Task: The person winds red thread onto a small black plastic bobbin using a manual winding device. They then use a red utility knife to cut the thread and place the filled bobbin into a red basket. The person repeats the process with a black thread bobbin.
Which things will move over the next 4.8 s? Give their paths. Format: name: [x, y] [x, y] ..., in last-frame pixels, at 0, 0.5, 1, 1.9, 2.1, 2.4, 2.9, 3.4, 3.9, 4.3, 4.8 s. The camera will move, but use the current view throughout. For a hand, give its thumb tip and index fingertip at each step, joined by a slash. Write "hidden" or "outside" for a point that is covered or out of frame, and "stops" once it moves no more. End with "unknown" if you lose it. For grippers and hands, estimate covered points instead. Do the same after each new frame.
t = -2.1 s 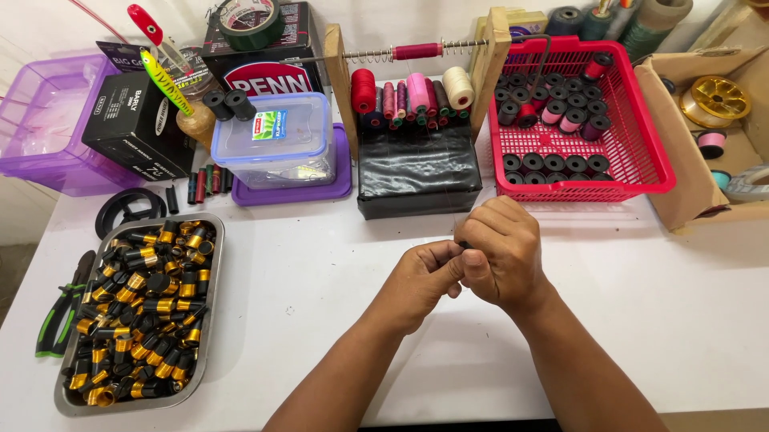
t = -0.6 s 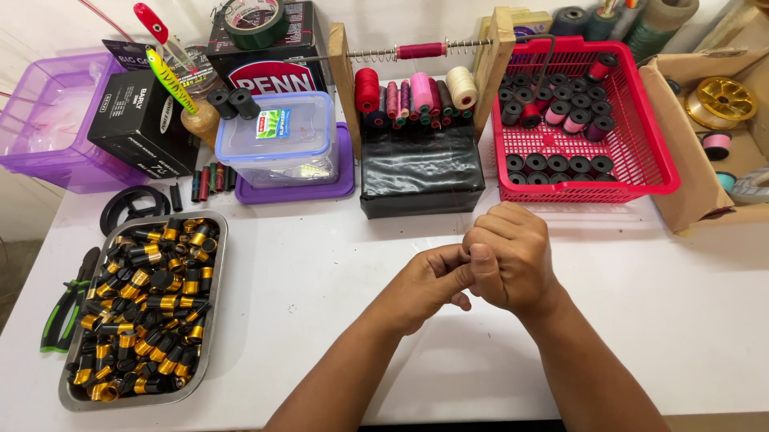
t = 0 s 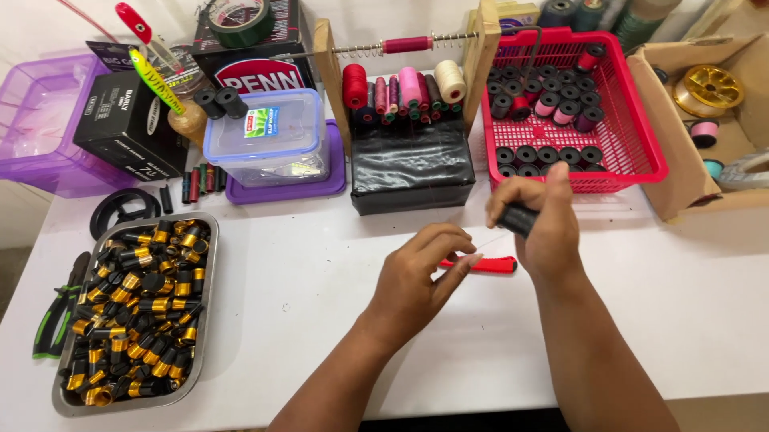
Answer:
small black plastic bobbin: [517, 220] [464, 232] [441, 228] [419, 220] [415, 229] [418, 236] [459, 224] [511, 158] [459, 187] [424, 242] [493, 224]
left hand: [474, 257]/[474, 249] [442, 232]/[442, 232] [426, 225]/[428, 225] [399, 212]/[400, 215] [392, 209]/[393, 212] [384, 204]/[386, 209] [394, 205]/[394, 213] [439, 233]/[441, 226] [421, 228]/[424, 225] [376, 206]/[378, 211] [400, 215]/[403, 203]
right hand: [558, 170]/[494, 221] [455, 191]/[437, 210] [443, 203]/[429, 208] [433, 231]/[422, 205] [430, 241]/[420, 213] [436, 247]/[423, 220] [479, 230]/[464, 198] [536, 161]/[525, 152] [471, 190]/[471, 179] [439, 250]/[431, 231] [521, 222]/[491, 204]

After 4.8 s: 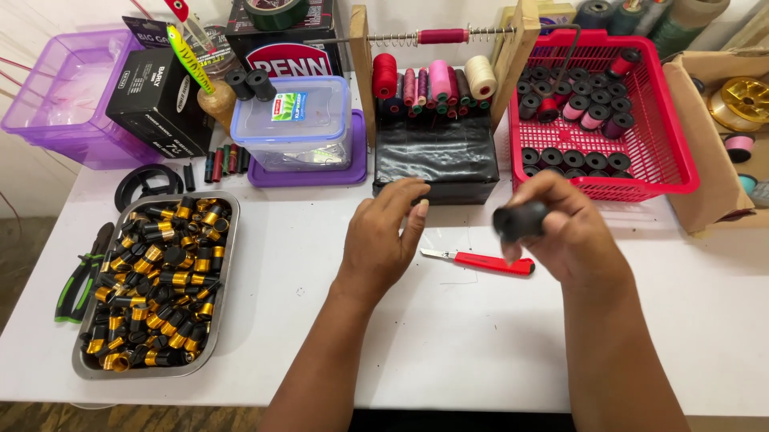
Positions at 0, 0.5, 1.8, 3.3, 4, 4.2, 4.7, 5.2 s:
small black plastic bobbin: [519, 221] [534, 161] [465, 151] [643, 118] [512, 126] [479, 157] [476, 193] [586, 179]
left hand: [425, 205]/[428, 193] [457, 233]/[457, 228] [409, 75]/[406, 81] [499, 169]/[494, 150] [456, 162]/[445, 169] [431, 121]/[430, 122] [427, 95]/[424, 101] [464, 126]/[453, 136]
right hand: [549, 220]/[518, 201] [558, 163]/[549, 156] [476, 155]/[467, 139] [668, 140]/[682, 95] [522, 138]/[524, 119] [492, 174]/[490, 150] [493, 212]/[487, 188] [624, 203]/[616, 152]

